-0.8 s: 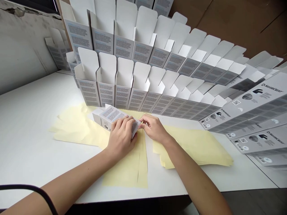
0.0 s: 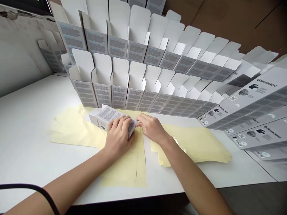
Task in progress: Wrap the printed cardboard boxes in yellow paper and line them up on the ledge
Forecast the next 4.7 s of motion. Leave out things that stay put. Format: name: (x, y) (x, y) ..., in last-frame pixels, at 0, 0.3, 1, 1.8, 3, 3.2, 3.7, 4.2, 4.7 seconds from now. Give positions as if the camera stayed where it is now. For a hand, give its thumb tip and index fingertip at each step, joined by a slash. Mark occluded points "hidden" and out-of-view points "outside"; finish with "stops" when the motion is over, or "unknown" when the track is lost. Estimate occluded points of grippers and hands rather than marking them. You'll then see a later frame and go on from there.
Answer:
printed white and grey cardboard box: (109, 119) (110, 119) (107, 119) (128, 125) (144, 120) (146, 119) (124, 102) (153, 104) (173, 112)
left hand: (132, 130)/(132, 121) (133, 130)/(133, 121) (128, 127)/(128, 119) (134, 128)/(103, 105) (139, 139)/(134, 111) (136, 142)/(133, 111) (117, 123)/(114, 94) (142, 126)/(133, 96) (163, 134)/(153, 104)
right hand: (138, 121)/(138, 126) (134, 129)/(135, 123) (133, 122)/(133, 124) (146, 135)/(147, 139) (148, 130)/(147, 112) (150, 120)/(152, 102) (120, 119)/(130, 89) (156, 116)/(157, 89) (184, 127)/(179, 101)

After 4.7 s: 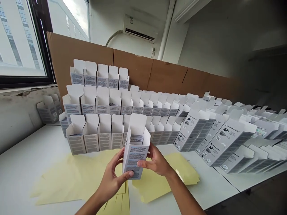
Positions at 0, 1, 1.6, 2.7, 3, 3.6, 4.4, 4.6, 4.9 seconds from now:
printed white and grey cardboard box: (136, 153) (149, 87) (87, 107) (81, 116) (79, 116) (76, 116) stops
left hand: (131, 170)/(126, 147) (124, 92)/(125, 93) (71, 128)/(66, 126) (69, 133)/(72, 125) (70, 130)/(73, 124) (70, 129)/(73, 126) (71, 127)/(72, 120) (70, 127)/(69, 117) (69, 126)/(70, 118)
right hand: (138, 164)/(138, 145) (148, 89)/(149, 83) (84, 110)/(92, 102) (72, 121)/(81, 110) (72, 121)/(80, 108) (75, 117)/(70, 107) (75, 119)/(68, 107) (74, 118)/(69, 107) (73, 120)/(67, 106)

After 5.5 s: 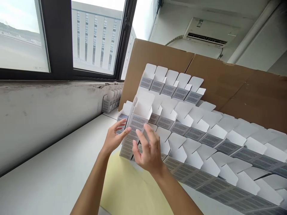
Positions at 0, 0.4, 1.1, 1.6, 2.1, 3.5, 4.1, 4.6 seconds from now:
printed white and grey cardboard box: (107, 105) (107, 105) (107, 102) (106, 106) (97, 119) (155, 207) stops
left hand: (130, 128)/(127, 120) (99, 129)/(99, 130) (95, 130)/(98, 131) (95, 130)/(97, 131) (95, 132)/(87, 125) outside outside outside
right hand: (137, 142)/(136, 132) (99, 133)/(97, 132) (104, 109)/(106, 104) (108, 109)/(108, 107) (103, 125)/(100, 123) outside/(194, 198) outside outside

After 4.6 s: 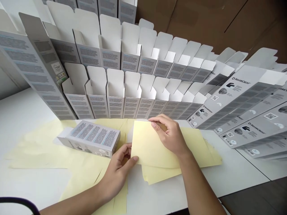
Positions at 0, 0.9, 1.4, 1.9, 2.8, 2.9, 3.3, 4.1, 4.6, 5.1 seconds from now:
glossy yellow paper sheet: (168, 146) (169, 157) (168, 157) (169, 157) (170, 156) (170, 157) (171, 156) (171, 155) (169, 155) (169, 154)
left hand: (138, 154)/(141, 146) (134, 150)/(138, 148) (134, 153)/(136, 155) (134, 154)/(132, 162) (133, 153)/(132, 160) (133, 153)/(131, 160) (133, 153)/(133, 158) (133, 152)/(133, 157) (135, 152)/(138, 149) (137, 152)/(139, 148)
right hand: (153, 123)/(149, 121) (137, 146)/(131, 145) (135, 149)/(130, 151) (134, 147)/(132, 152) (132, 146)/(131, 151) (133, 146)/(132, 151) (132, 147)/(131, 149) (135, 141)/(133, 145) (140, 129)/(140, 132) (150, 121)/(150, 123)

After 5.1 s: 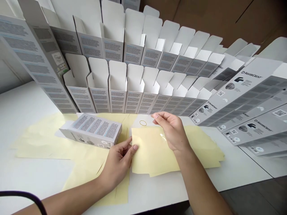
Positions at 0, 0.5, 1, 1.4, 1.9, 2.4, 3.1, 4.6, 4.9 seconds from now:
printed white and grey cardboard box: (93, 131) (93, 131) (92, 129) (89, 128) (88, 127) (87, 127) (88, 128) (85, 127) (88, 126)
glossy yellow paper sheet: (170, 149) (184, 147) stops
left hand: (139, 145)/(141, 142) (133, 152)/(135, 150) (108, 148)/(115, 131) (110, 142)/(112, 128) stops
right hand: (153, 114)/(152, 117) (153, 115)/(151, 118) (147, 119)/(147, 121) (121, 124)/(120, 128) (117, 132)/(113, 133) (112, 138)/(107, 138) (112, 141)/(106, 143) (108, 131)/(108, 125) (104, 135)/(105, 124)

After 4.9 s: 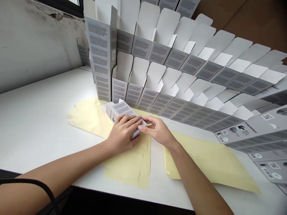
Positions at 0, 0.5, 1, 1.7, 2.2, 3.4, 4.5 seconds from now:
right hand: (138, 127)/(136, 118) (138, 130)/(140, 121) (147, 125)/(140, 125) (147, 127)/(142, 125) (142, 124)/(142, 126) (138, 131)/(141, 126) (142, 124)/(142, 127)

